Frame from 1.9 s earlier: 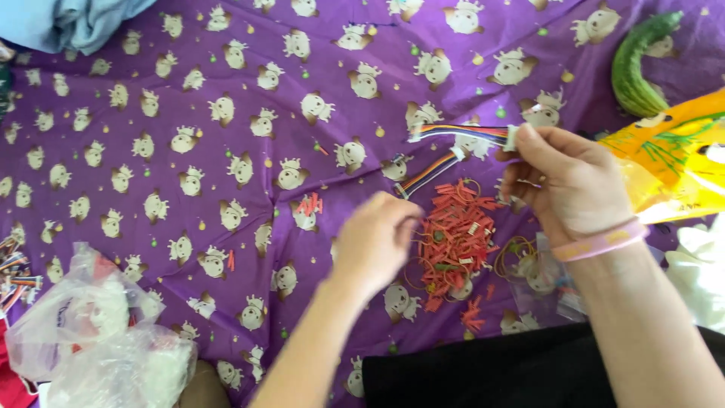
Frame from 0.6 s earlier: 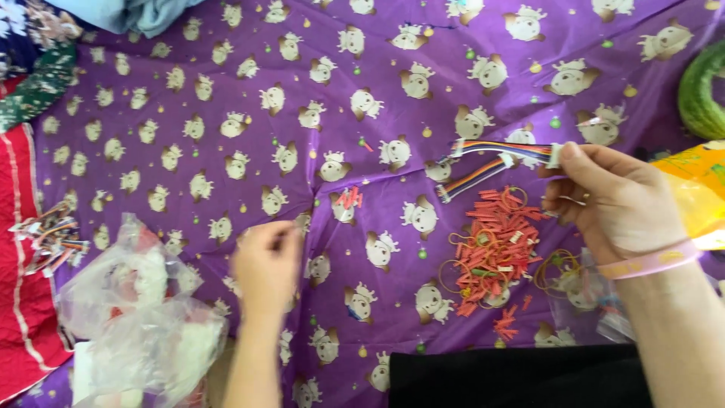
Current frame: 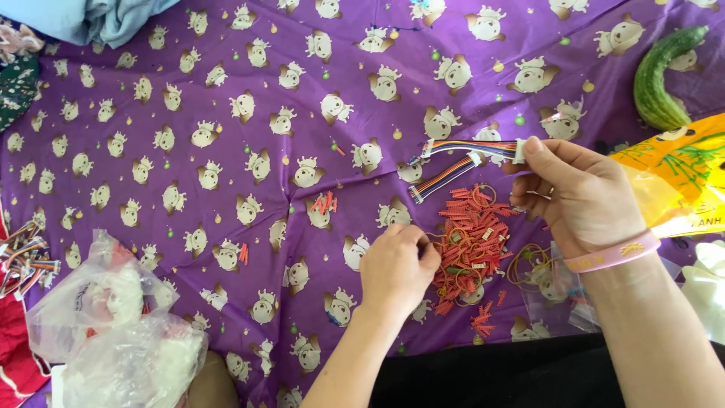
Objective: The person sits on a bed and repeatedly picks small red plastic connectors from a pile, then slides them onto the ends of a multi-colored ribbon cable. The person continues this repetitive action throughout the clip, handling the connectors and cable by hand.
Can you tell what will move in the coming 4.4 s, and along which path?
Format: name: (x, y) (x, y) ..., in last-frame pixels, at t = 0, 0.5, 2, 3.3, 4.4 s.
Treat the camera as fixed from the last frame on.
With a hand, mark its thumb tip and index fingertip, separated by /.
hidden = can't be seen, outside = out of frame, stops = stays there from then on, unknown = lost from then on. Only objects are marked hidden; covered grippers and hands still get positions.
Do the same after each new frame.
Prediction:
multi-colored ribbon cable with white plugs: (472, 146) (470, 147) (447, 186) (428, 199) (476, 145)
small red plastic connector: hidden hidden hidden (445, 193) (310, 207)
left hand: (427, 250)/(422, 254) (431, 262)/(428, 264) (429, 175)/(440, 165) (446, 208)/(445, 181) (313, 215)/(305, 195)
right hand: (535, 144)/(521, 150) (532, 145)/(518, 150) (488, 164)/(483, 181) (457, 183)/(449, 199) (538, 145)/(525, 152)

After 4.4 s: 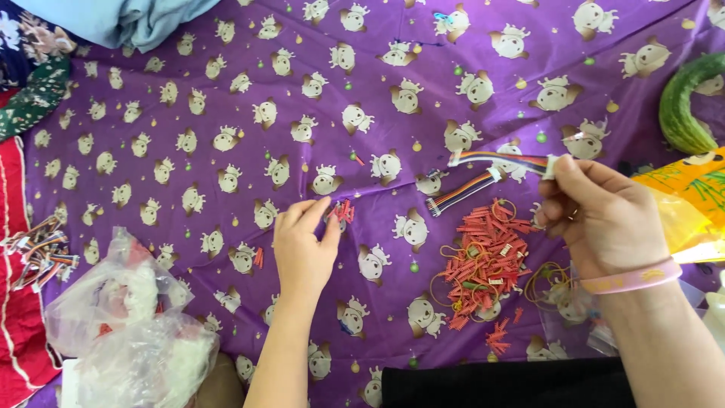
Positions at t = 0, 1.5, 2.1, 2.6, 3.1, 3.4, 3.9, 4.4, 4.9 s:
multi-colored ribbon cable with white plugs: (503, 159) (450, 210) (451, 207) (441, 220) (528, 133) (535, 132) (538, 130) stops
small red plastic connector: hidden (471, 203) (483, 203) (461, 216) hidden hidden hidden hidden hidden
left hand: (337, 220)/(330, 199) (466, 216)/(481, 187) (481, 218)/(480, 174) (462, 225)/(461, 207) (392, 164)/(395, 154) (488, 203)/(499, 192) (498, 210)/(498, 211) (476, 221)/(488, 194) (508, 215)/(512, 210)
right hand: (567, 161)/(553, 168) (496, 194)/(490, 210) (495, 189)/(485, 206) (491, 203)/(484, 217) (591, 148)/(577, 157) (600, 148)/(586, 156) (608, 145)/(592, 156) stops

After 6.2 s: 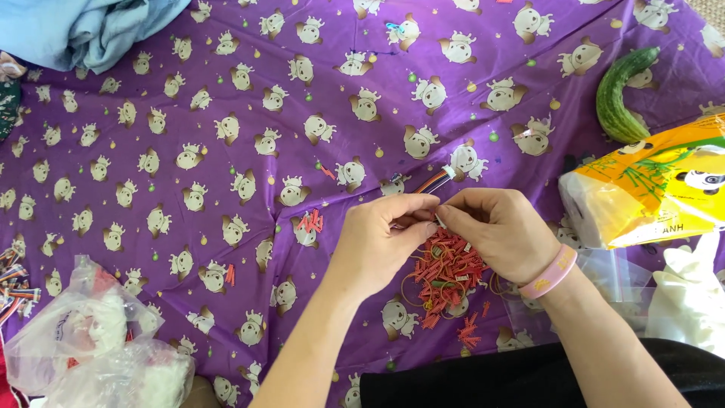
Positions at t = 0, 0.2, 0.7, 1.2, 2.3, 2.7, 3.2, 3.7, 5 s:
multi-colored ribbon cable with white plugs: (408, 222) (409, 217) (416, 214) (410, 213) (406, 218) (402, 237) (472, 143) (480, 131) (413, 218)
small red plastic connector: hidden (432, 211) (437, 210) (434, 210) (428, 213) (424, 229) (301, 222) hidden hidden
left hand: (428, 229)/(437, 199) (431, 229)/(434, 199) (440, 222)/(439, 192) (432, 227)/(430, 193) (432, 228)/(424, 197) (426, 238)/(425, 217) (311, 230)/(301, 210) (412, 208)/(415, 204) (435, 218)/(438, 193)
right hand: (448, 213)/(442, 222) (448, 207)/(439, 217) (447, 196)/(440, 210) (443, 197)/(437, 210) (438, 203)/(430, 214) (432, 221)/(427, 234) (525, 152)/(513, 160) (538, 145)/(526, 151) (443, 198)/(436, 214)

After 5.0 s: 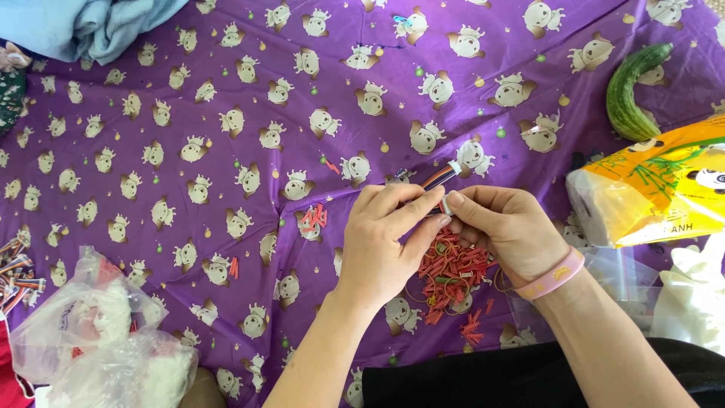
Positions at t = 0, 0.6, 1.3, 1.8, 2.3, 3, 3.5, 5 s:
multi-colored ribbon cable with white plugs: (421, 214) (412, 214) (452, 163) (455, 163) (445, 172) (438, 210) (420, 213) (413, 219)
small red plastic connector: (442, 206) (438, 210) (316, 213) hidden hidden hidden hidden hidden
left hand: (444, 215)/(447, 190) (439, 232)/(432, 192) (324, 225)/(318, 200) (431, 217)/(430, 213) (404, 203)/(409, 178) (433, 214)/(446, 207) (429, 223)/(441, 185) (429, 230)/(435, 198)
right hand: (452, 195)/(444, 211) (449, 196)/(442, 211) (503, 163)/(493, 173) (512, 161)/(500, 171) (495, 171)/(487, 187) (452, 198)/(448, 213) (447, 201)/(441, 213) (444, 215)/(433, 218)

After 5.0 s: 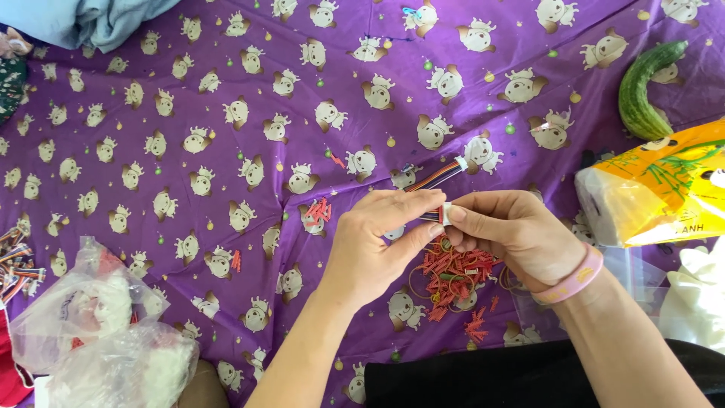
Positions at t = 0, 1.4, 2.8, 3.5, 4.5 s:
multi-colored ribbon cable with white plugs: (421, 216) (446, 172) (442, 211) (414, 214) (489, 145)
small red plastic connector: (441, 214) (320, 212) hidden hidden hidden
left hand: (438, 229)/(446, 196) (321, 225)/(317, 205) (443, 213)/(459, 206) (435, 235)/(436, 178) (349, 212)/(349, 198)
right hand: (453, 214)/(441, 216) (496, 180)/(487, 184) (465, 203)/(454, 210) (454, 211)/(444, 218) (539, 160)/(528, 165)

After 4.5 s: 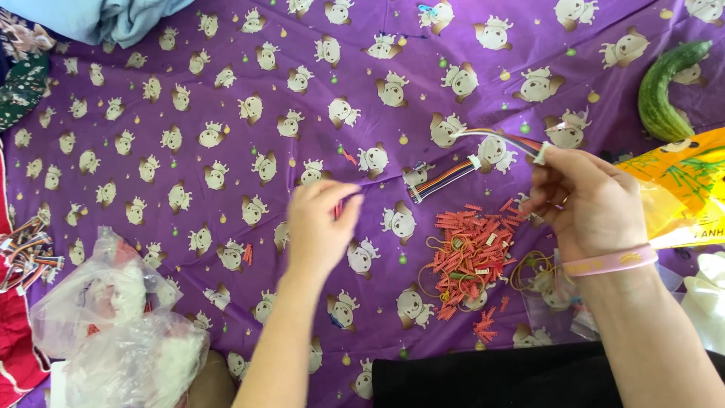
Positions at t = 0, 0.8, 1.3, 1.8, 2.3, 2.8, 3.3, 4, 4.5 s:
multi-colored ribbon cable with white plugs: (503, 136) (495, 153) (462, 202) (433, 228) (432, 241) (429, 254) (430, 217) (423, 208) (431, 214)
left hand: (361, 204)/(360, 190) (457, 193)/(462, 184) (452, 198)/(463, 176) (449, 215)/(456, 195) (444, 225)/(451, 211) (439, 235)/(459, 206) (439, 229)/(441, 201) (441, 226)/(441, 193) (435, 220)/(437, 195)
right hand: (555, 151)/(543, 157) (544, 160)/(535, 174) (484, 193)/(473, 204) (482, 200)/(468, 209) (470, 213)/(456, 217) (464, 227)/(450, 233) (475, 201)/(462, 211) (468, 203)/(452, 214) (465, 212)/(449, 214)

